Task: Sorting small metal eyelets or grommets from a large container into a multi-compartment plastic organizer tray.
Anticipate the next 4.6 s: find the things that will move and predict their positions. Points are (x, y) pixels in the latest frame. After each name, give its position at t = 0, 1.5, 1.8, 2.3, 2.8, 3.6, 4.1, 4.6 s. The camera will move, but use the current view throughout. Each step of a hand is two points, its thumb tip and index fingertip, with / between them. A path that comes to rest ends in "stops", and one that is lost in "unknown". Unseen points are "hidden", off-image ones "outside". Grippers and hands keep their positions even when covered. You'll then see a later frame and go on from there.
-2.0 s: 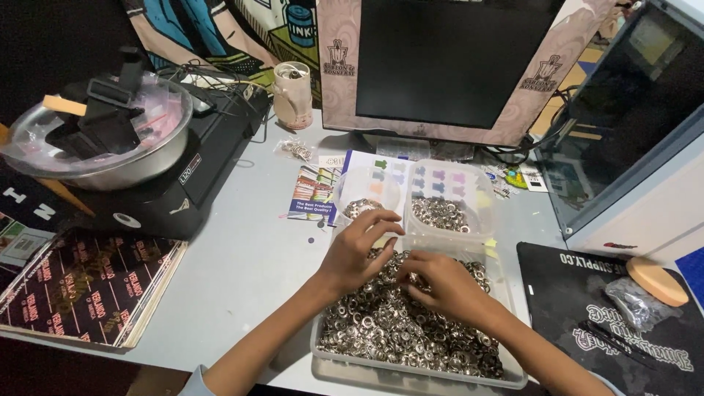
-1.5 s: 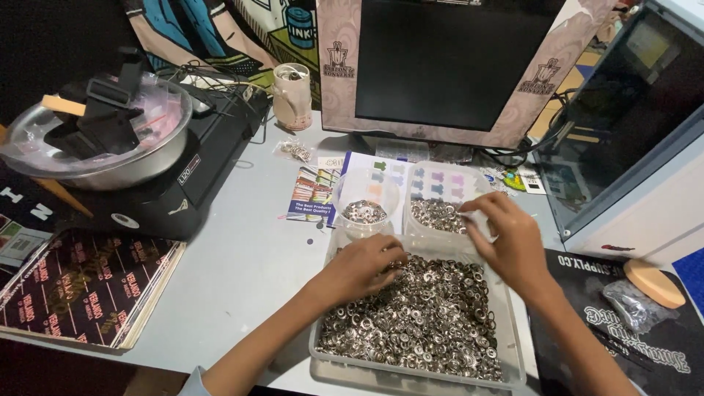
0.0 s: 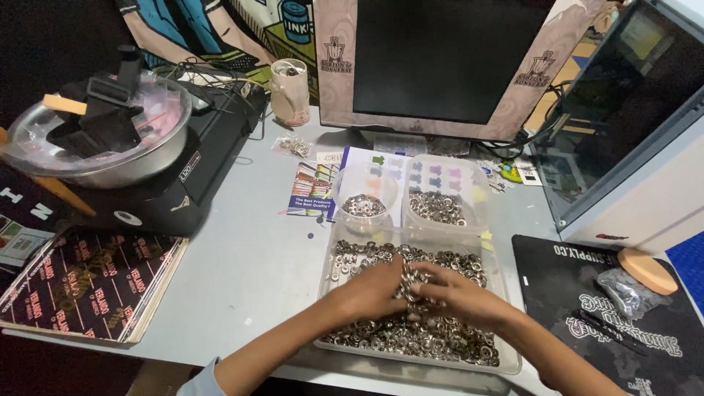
small silver eyelet: hidden hidden hidden (409, 261) (421, 230) (404, 246) (440, 218) hidden
left hand: (404, 307)/(404, 269) (387, 263)/(393, 256) (383, 267)/(389, 259) (386, 259)/(391, 250) (388, 257)/(395, 250) (403, 253)/(405, 240) (391, 268)/(402, 257) (393, 283)/(395, 274)
right hand: (413, 288)/(400, 268) (410, 255)/(411, 257) (413, 275)/(405, 261) (409, 270)/(408, 257) (421, 233)/(420, 230) (413, 250)/(406, 239) (446, 222)/(434, 217) (440, 227)/(430, 227)

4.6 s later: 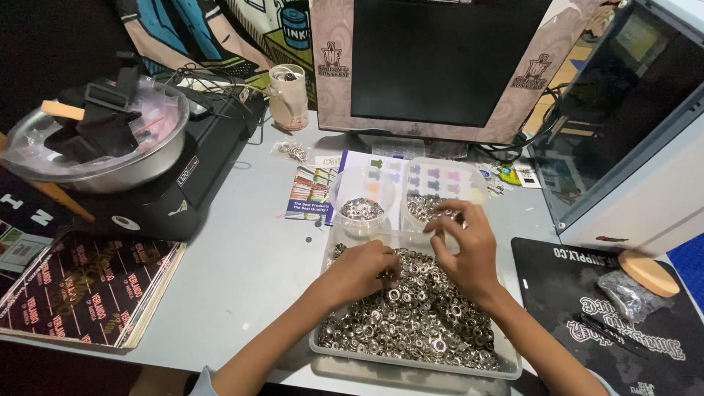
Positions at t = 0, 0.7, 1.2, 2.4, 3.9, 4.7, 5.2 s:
small silver eyelet: hidden hidden hidden hidden (403, 258) (404, 247) (390, 230)
left hand: (392, 286)/(393, 278) (394, 247)/(398, 241) (376, 222)/(369, 189) (393, 288)/(403, 277) (393, 264)/(399, 257) (401, 249)/(402, 242) (387, 235)/(388, 230)
right hand: (438, 229)/(428, 230) (412, 250)/(406, 243) (415, 266)/(408, 259) (440, 227)/(432, 220) (410, 264)/(406, 260) (411, 256)/(407, 235) (423, 268)/(414, 261)

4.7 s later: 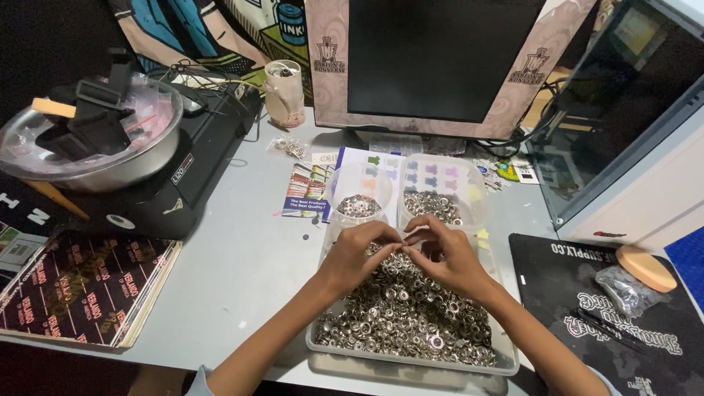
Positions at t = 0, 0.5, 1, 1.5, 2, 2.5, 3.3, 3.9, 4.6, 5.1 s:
small silver eyelet: (401, 244) (388, 228) hidden hidden hidden hidden hidden hidden hidden hidden
small silver eyelet: hidden hidden hidden (402, 247) (395, 235) (366, 206) hidden hidden hidden hidden
small silver eyelet: hidden hidden hidden hidden hidden hidden (397, 247) (388, 229) hidden hidden
left hand: (398, 246)/(400, 239) (385, 232)/(385, 227) (363, 211)/(366, 192) (402, 250)/(407, 236) (393, 242)/(399, 230) (359, 213)/(366, 203) (397, 244)/(401, 234) (384, 234)/(391, 228) (364, 209)/(373, 197) (379, 224)/(385, 219)
right hand: (409, 253)/(405, 232) (421, 265)/(412, 258) (422, 265)/(412, 257) (405, 251)/(400, 243) (408, 253)/(406, 237) (425, 265)/(419, 256) (410, 260)/(405, 252) (406, 257)/(406, 257) (412, 288)/(395, 277) (415, 280)/(398, 271)

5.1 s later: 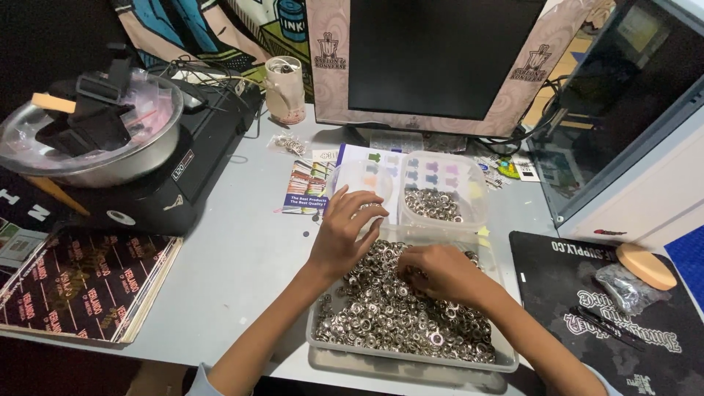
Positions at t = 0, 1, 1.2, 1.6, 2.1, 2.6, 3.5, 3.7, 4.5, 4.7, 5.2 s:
small silver eyelet: hidden (395, 241) (368, 204) hidden hidden hidden hidden hidden hidden hidden hidden
left hand: (380, 222)/(386, 216) (394, 238)/(394, 232) (371, 208)/(371, 204) (357, 206)/(361, 192) (365, 210)/(367, 196) (384, 228)/(391, 227) (375, 276)/(382, 266) (371, 276)/(379, 266) (377, 271)/(378, 261) (379, 272)/(379, 261) (385, 270)/(389, 254)
right hand: (415, 278)/(398, 268) (405, 252)/(407, 245) (384, 295)/(379, 270) (431, 321)/(423, 324) (450, 264)/(432, 256) (425, 297)/(414, 296) (418, 295)/(411, 289) (422, 259)/(415, 253) (412, 264)/(404, 256) (408, 258)/(399, 253) (401, 269)/(394, 263)

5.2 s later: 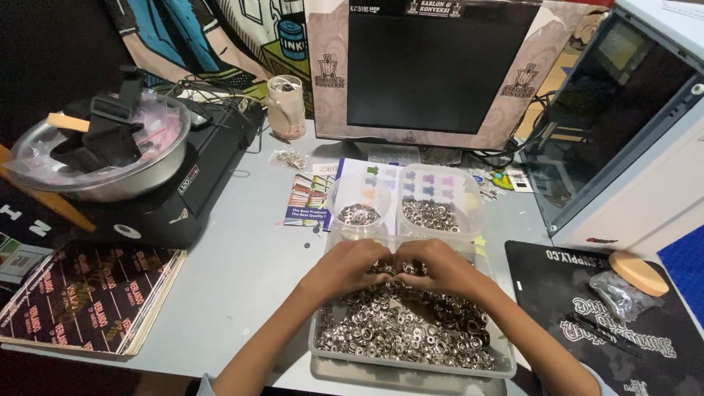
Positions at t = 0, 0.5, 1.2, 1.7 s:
small silver eyelet: (394, 273) (397, 268) (437, 216) hidden
left hand: (384, 279)/(388, 263) (393, 274)/(392, 268) (372, 279)/(379, 275) (372, 274)/(388, 269)
right hand: (399, 278)/(392, 271) (399, 272)/(394, 261) (437, 223)/(432, 215) (405, 266)/(396, 259)

